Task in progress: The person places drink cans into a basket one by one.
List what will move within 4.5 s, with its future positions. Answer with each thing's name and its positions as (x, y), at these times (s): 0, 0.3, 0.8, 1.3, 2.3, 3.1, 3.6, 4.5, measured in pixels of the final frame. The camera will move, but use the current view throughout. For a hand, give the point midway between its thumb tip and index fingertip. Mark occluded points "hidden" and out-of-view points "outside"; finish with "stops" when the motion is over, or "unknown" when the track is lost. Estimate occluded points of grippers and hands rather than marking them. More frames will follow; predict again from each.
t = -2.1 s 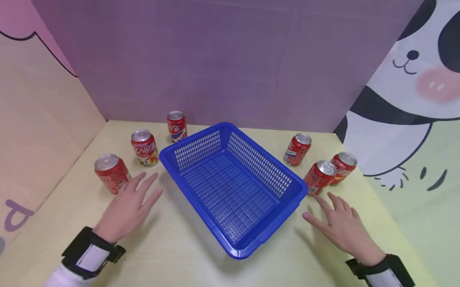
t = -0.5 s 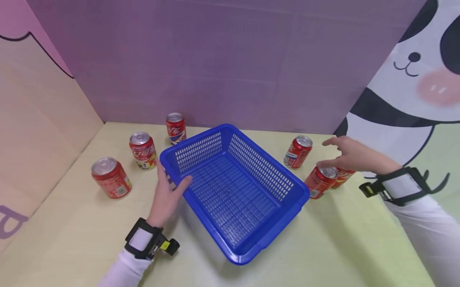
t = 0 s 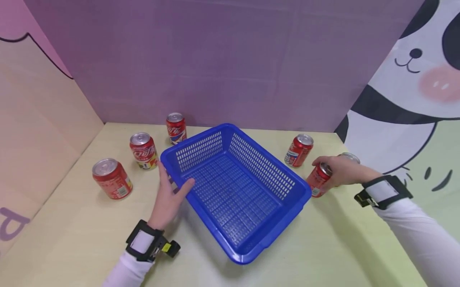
red cola can: (319, 179) (319, 178) (295, 141) (206, 161) (192, 168) stops
left hand: (176, 167) (176, 168) (176, 167) (173, 167) (173, 169) (174, 168) (171, 165) (135, 161)
right hand: (317, 178) (319, 175) (295, 142) (205, 163) (259, 156) (280, 165) stops

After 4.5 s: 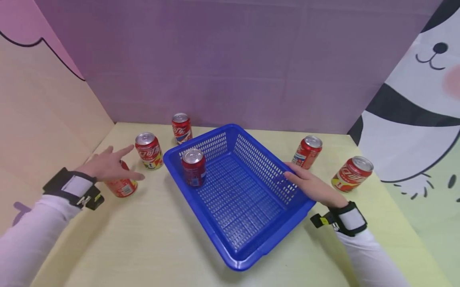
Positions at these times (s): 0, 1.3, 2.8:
red cola can: (121, 181) (136, 161) (216, 159)
left hand: (139, 161) (149, 161) (224, 164)

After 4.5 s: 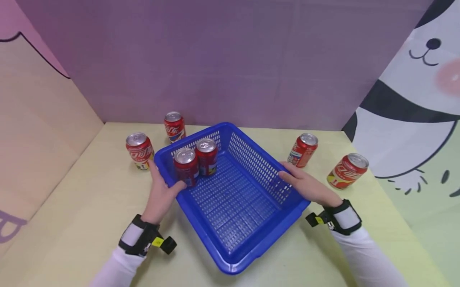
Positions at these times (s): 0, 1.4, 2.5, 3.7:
red cola can: (348, 171) (348, 171) (341, 171) (296, 132)
right hand: (277, 168) (330, 143) (337, 174) (292, 137)

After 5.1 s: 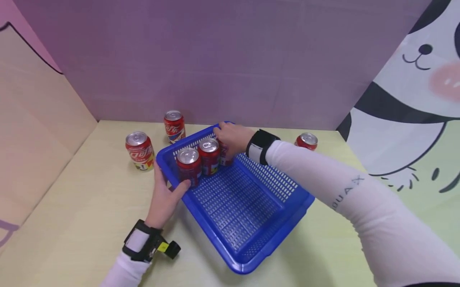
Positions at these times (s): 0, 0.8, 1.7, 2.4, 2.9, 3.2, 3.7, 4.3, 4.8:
red cola can: (140, 151) (140, 151) (140, 151) (140, 151) (145, 155) (144, 154) (142, 131) (195, 132) (210, 180)
left hand: (176, 165) (174, 166) (170, 160) (153, 128) (158, 148) (156, 153) (151, 129) (204, 138) (219, 189)
right hand: (222, 149) (288, 173) (287, 181) stops

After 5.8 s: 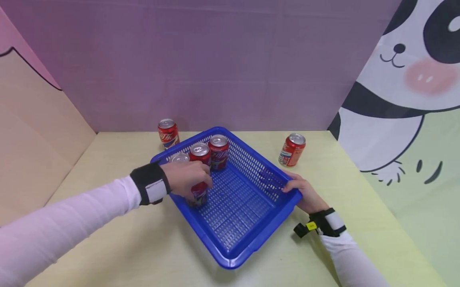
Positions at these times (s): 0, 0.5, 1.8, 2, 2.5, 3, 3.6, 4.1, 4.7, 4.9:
left hand: (205, 196) (176, 138) (162, 170) stops
right hand: (276, 181) (276, 180) (276, 179) (276, 179) (280, 164) (280, 132) (274, 144) (283, 155) (287, 156) (288, 156)

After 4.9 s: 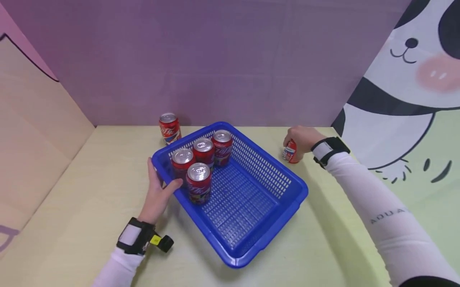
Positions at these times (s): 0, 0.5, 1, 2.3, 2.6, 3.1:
red cola can: (293, 149) (295, 129) (242, 162) (222, 174) stops
left hand: (165, 165) (166, 165) (166, 166) (165, 166) (144, 141) (186, 113)
right hand: (292, 153) (294, 134) (243, 163) (272, 158) (292, 177) (288, 182)

